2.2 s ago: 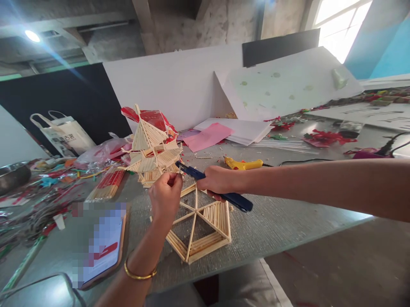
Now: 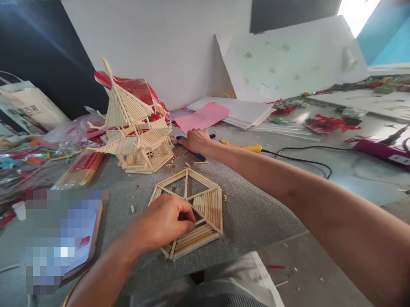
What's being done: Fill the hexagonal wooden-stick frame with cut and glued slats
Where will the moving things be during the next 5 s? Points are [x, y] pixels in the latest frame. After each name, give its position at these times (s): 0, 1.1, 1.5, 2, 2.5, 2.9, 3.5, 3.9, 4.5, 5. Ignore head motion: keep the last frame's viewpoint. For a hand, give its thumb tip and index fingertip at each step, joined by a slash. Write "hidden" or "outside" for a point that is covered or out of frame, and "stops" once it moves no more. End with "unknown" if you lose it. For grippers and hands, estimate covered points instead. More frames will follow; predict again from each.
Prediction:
yellow hot glue gun: [242, 148] [242, 148] [242, 148] [242, 148] [242, 148] [242, 148] [242, 148] [240, 151] [228, 125] [223, 155]
short wooden slat: hidden hidden hidden hidden hidden hidden hidden [199, 216] [179, 169] [170, 161]
left hand: [190, 225]/[197, 231] [187, 223]/[192, 231] [188, 222]/[192, 230] [190, 221]/[191, 231] [190, 225]/[194, 230] [189, 223]/[194, 231] [191, 225]/[194, 231] [194, 218]/[192, 225] [180, 172]/[183, 168] [174, 166]/[171, 166]
right hand: [178, 141]/[188, 139] [181, 182]/[184, 178] [187, 187]/[188, 181] [198, 197]/[195, 192] [201, 191]/[197, 185] [204, 188]/[199, 181] [247, 142]/[242, 138] [249, 158]/[240, 153] [230, 132]/[230, 128] [217, 162]/[224, 159]

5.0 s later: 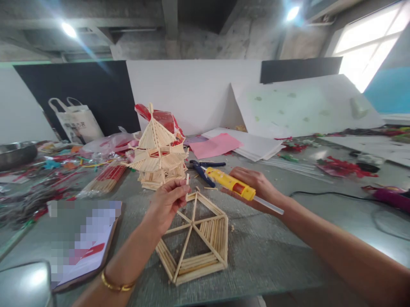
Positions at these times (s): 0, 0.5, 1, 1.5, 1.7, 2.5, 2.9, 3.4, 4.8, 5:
yellow hot glue gun: [232, 185] [234, 195] [234, 198] [233, 197] [233, 196] [226, 214] [225, 215] [225, 215] [243, 168] [243, 171]
short wooden slat: [187, 183] [191, 183] [193, 184] [193, 184] [192, 185] [176, 178] [183, 181] [183, 181] [203, 217] [204, 230]
left hand: [190, 188]/[187, 188] [195, 189]/[190, 188] [196, 190]/[191, 189] [195, 190]/[192, 188] [194, 191]/[190, 188] [176, 177]/[179, 178] [179, 178]/[180, 180] [180, 178]/[180, 180] [204, 224]/[203, 225] [202, 241]/[203, 245]
right hand: [226, 190]/[232, 188] [229, 200]/[233, 197] [230, 200]/[238, 201] [230, 200]/[239, 201] [229, 202]/[238, 202] [225, 207]/[228, 210] [225, 207]/[229, 211] [226, 206]/[230, 211] [247, 172]/[249, 170] [244, 175]/[247, 174]

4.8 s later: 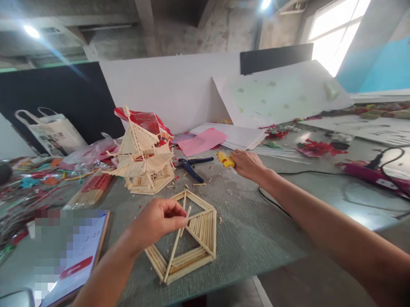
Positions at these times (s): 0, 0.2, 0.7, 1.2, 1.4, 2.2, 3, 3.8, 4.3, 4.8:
yellow hot glue gun: [227, 160] [227, 163] [226, 167] [226, 167] [226, 167] [226, 167] [225, 173] stops
short wooden slat: [188, 214] [190, 226] [191, 242] [193, 243] [192, 243] [193, 243] [191, 244] [193, 246] hidden hidden
left hand: [188, 221]/[188, 221] [188, 237]/[190, 240] [185, 245]/[190, 249] [182, 245]/[188, 250] [181, 246]/[187, 253] [185, 243]/[190, 253] [185, 243]/[191, 253] [184, 246]/[194, 253] [184, 245]/[192, 252] [183, 244]/[191, 255]
right hand: [231, 163]/[233, 161] [229, 166]/[233, 165] [230, 171]/[231, 169] [230, 172]/[230, 169] [230, 172]/[230, 169] [230, 172]/[230, 170] [221, 171]/[221, 173] [211, 261]/[213, 251] stops

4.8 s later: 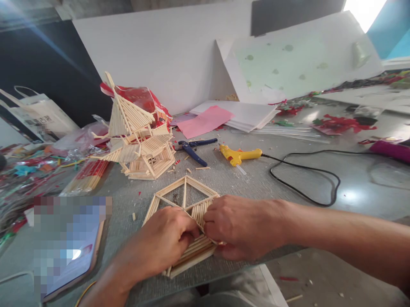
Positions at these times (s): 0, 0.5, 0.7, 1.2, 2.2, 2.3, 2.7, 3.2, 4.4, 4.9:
left hand: [187, 235]/[196, 246] [189, 238]/[198, 243] [192, 245]/[197, 248] [191, 243]/[198, 246] [170, 193]/[172, 196] [163, 191]/[165, 192] [157, 196]/[155, 203] [156, 194]/[152, 200] [156, 192]/[157, 190] [154, 185]/[156, 184]
right hand: [219, 252]/[220, 244] [220, 253]/[222, 243] [220, 253]/[222, 244] [220, 253]/[222, 243] [216, 232]/[223, 225] [219, 233]/[225, 224] [223, 258]/[222, 242] [223, 260]/[228, 237] [217, 163]/[218, 169] [207, 167]/[207, 170]

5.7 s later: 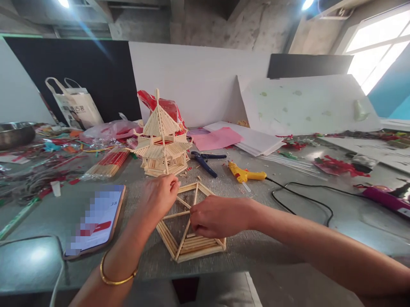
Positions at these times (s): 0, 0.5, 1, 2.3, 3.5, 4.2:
short wooden slat: hidden [192, 234] [193, 227] [209, 182] stops
left hand: [177, 183]/[178, 185] [178, 184]/[177, 185] [177, 182]/[178, 185] [172, 173]/[174, 169] [202, 168]/[200, 173] [207, 179]/[204, 183]
right hand: [199, 230]/[204, 233] [200, 231]/[200, 238] [202, 223]/[204, 228] [208, 155]/[208, 151] [213, 183]/[212, 184] [204, 184]/[206, 191]

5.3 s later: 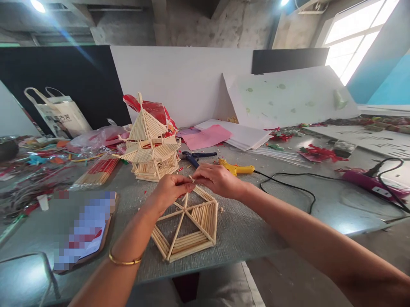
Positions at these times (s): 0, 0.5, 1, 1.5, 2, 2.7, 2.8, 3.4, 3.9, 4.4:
short wooden stick piece: [192, 179] [195, 205] [190, 182] [185, 174] [186, 174] [186, 172] [187, 172] [154, 198] stops
left hand: [196, 186]/[195, 188] [195, 213]/[193, 214] [196, 193]/[193, 194] [189, 178]/[185, 180] [190, 179]/[187, 181] [192, 177]/[188, 179] [191, 176]/[188, 179] [155, 203]/[152, 209] [156, 202]/[153, 209] [155, 206]/[152, 210]
right hand: [196, 180]/[193, 182] [201, 208]/[200, 210] [195, 188]/[194, 185] [195, 211]/[192, 214] [194, 251]/[193, 238] [188, 183]/[194, 182] [188, 182]/[194, 183] [206, 188]/[208, 193] [206, 188]/[208, 193] [186, 233]/[188, 238]

